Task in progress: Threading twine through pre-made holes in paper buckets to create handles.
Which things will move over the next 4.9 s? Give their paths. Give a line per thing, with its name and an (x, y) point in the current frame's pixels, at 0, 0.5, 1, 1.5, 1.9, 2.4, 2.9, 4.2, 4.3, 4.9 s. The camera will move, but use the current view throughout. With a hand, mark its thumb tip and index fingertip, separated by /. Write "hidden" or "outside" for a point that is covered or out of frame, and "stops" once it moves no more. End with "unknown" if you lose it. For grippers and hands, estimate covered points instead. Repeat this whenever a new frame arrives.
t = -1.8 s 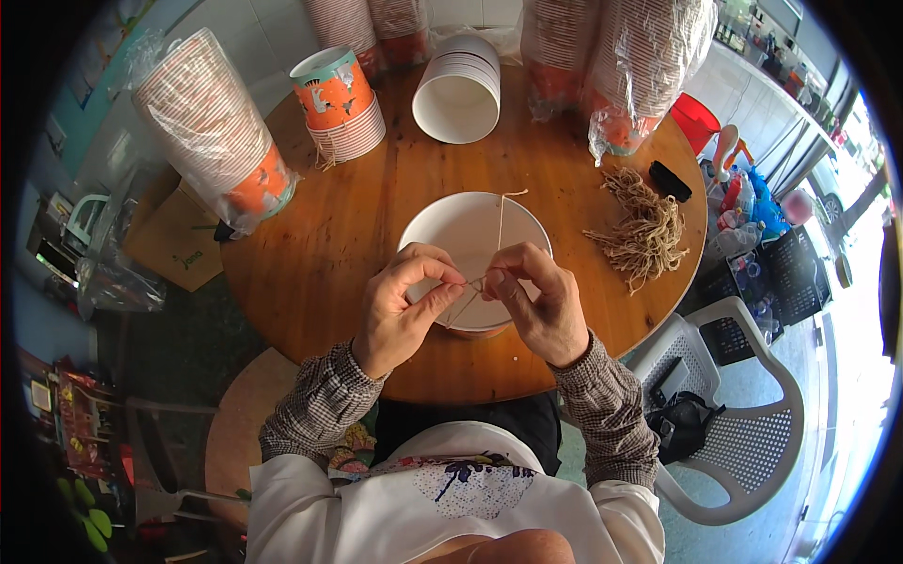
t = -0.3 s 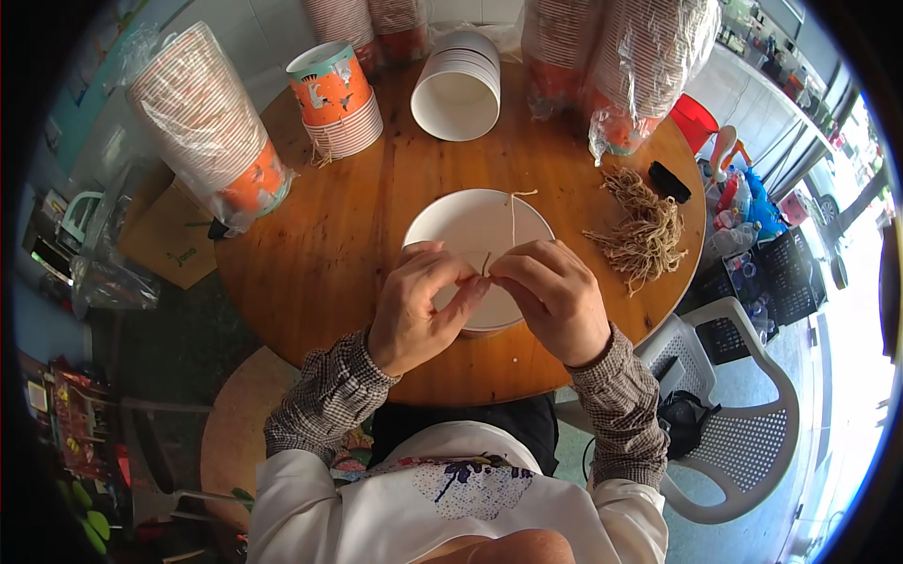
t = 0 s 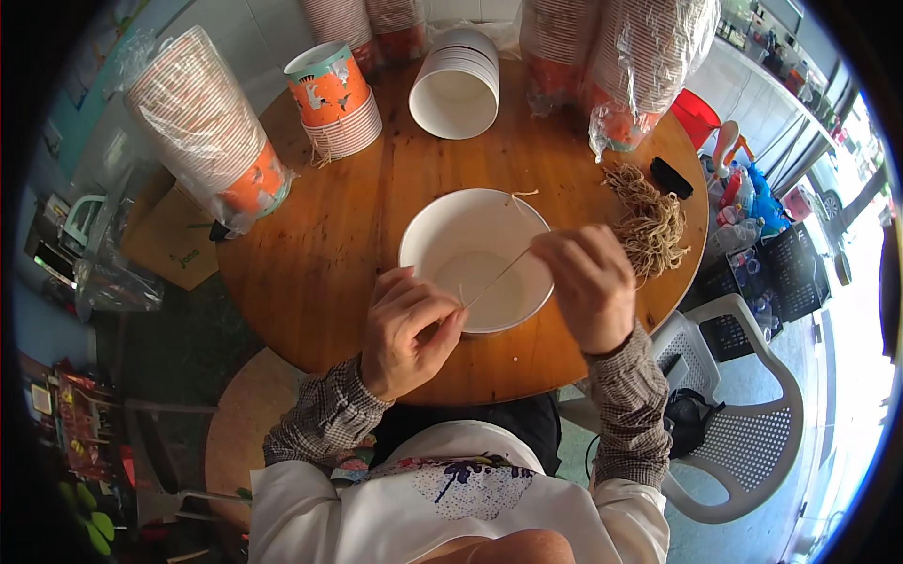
orange paper bucket: (476, 261) (474, 251) (477, 246) (466, 239) (456, 222) (412, 117) (317, 61) (327, 82) stops
piece of twine: (508, 269) (508, 285) (513, 298) (499, 281) (504, 251) hidden hidden hidden hidden hidden
left hand: (458, 310)/(455, 311) (443, 315)/(457, 298) (455, 306)/(457, 299) (455, 306)/(456, 302) (427, 281)/(430, 274) (344, 128)/(339, 126) (308, 93)/(311, 102) (372, 252)/(373, 244) (360, 259)/(361, 250) (340, 224)/(342, 221)
right hand: (556, 260)/(549, 244) (533, 271)/(532, 256) (492, 309)/(493, 300) (518, 286)/(513, 277) (555, 251)/(548, 222) (506, 298)/(496, 279) (503, 293)/(502, 282) (510, 282)/(509, 275) (509, 281)/(508, 275) (520, 267)/(519, 259)

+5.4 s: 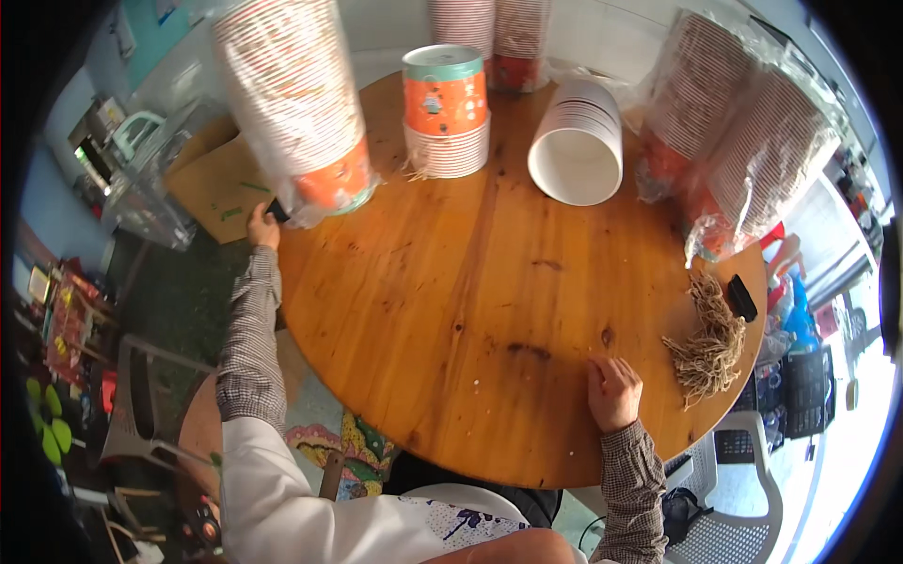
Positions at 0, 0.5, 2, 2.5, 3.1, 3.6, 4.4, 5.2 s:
black smartphone: (278, 210) hidden hidden hidden (276, 203) (263, 181) (265, 197) hidden

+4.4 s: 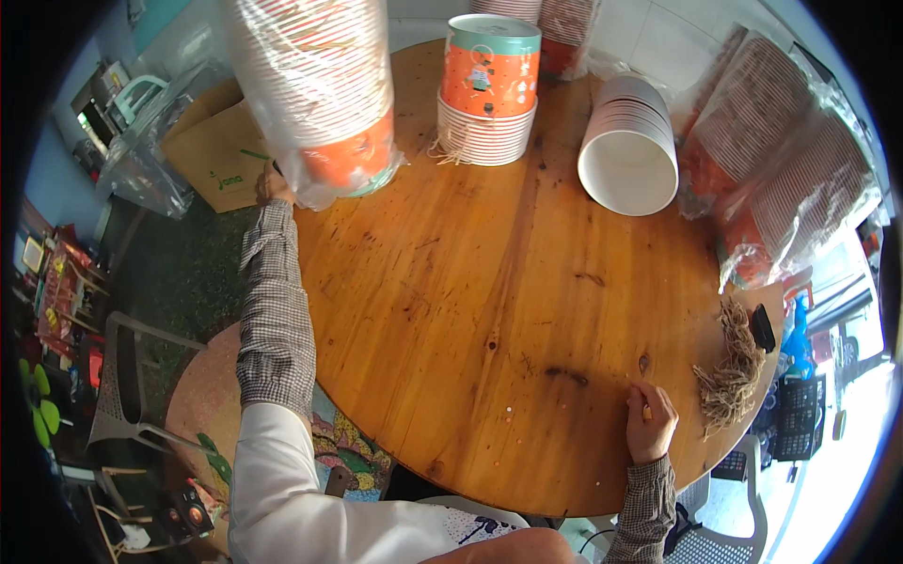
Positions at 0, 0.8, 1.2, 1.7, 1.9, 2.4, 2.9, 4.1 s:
bundle of twine: (729, 369) (729, 369) (729, 369) (736, 377) (734, 387) (672, 403) (686, 358) (737, 396)
piece of twine: hidden hidden hidden hidden hidden hidden (813, 472) (552, 394)
left hand: (311, 163)/(286, 157) (308, 170)/(299, 161) (288, 167)/(282, 156) (297, 233)/(298, 214) (484, 300)/(496, 276) (643, 412)/(671, 403) (695, 410)/(697, 402) (590, 302)/(570, 337)
right hand: (644, 392)/(644, 387) (645, 389)/(646, 383) (731, 419)/(732, 413) (714, 438)/(714, 431) (727, 393)/(729, 389) (716, 361)/(708, 359) (864, 398)/(870, 383) (605, 321)/(610, 320)

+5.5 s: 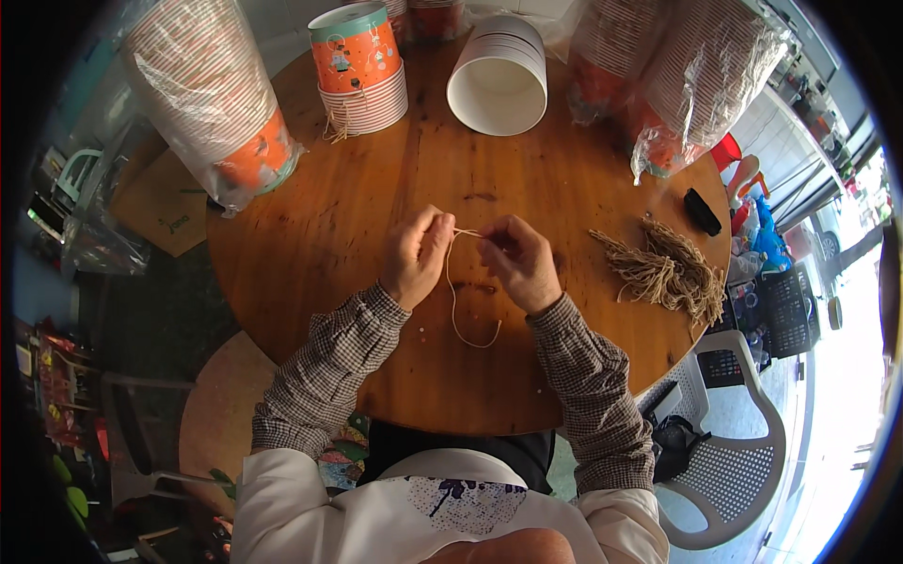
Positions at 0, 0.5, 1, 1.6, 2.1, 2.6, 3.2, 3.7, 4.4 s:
piece of twine: (451, 286) (522, 237) (536, 221) (536, 220) (538, 220) (540, 221) (547, 219) (516, 230) (541, 217)
left hand: (451, 214)/(447, 231) (448, 215)/(448, 238) (456, 221)/(451, 237) (458, 218)/(451, 245) (465, 227)/(461, 229) (469, 230)/(463, 227) (468, 230)/(467, 224) (498, 206)/(503, 201) (519, 127)/(515, 120)
right hand: (485, 242)/(488, 234) (571, 202)/(571, 198) (473, 247)/(473, 241) (483, 241)/(486, 243) (485, 239)/(492, 237) (487, 234)/(492, 238) (491, 234)/(497, 230) (518, 219)/(521, 215) (567, 188)/(567, 190)

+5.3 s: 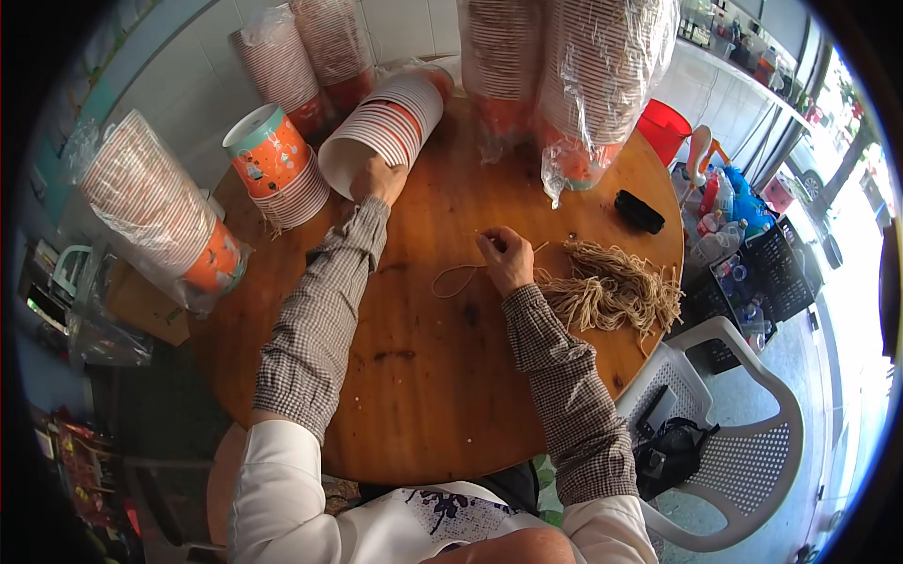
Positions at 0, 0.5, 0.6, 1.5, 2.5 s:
orange paper bucket: (354, 166) (349, 182) (351, 179) (355, 205) (362, 249)
stack of nested paper buckets: (388, 130) (387, 139) (389, 136) (391, 160) (372, 158)
left hand: (398, 168)/(386, 173) (391, 199)/(379, 197) (396, 192)/(384, 191) (401, 210)/(390, 207) (369, 289)/(372, 284)
right hand: (483, 237)/(488, 235) (484, 237)/(488, 235) (486, 237)/(491, 235) (487, 234)/(487, 238) (413, 283)/(410, 283)

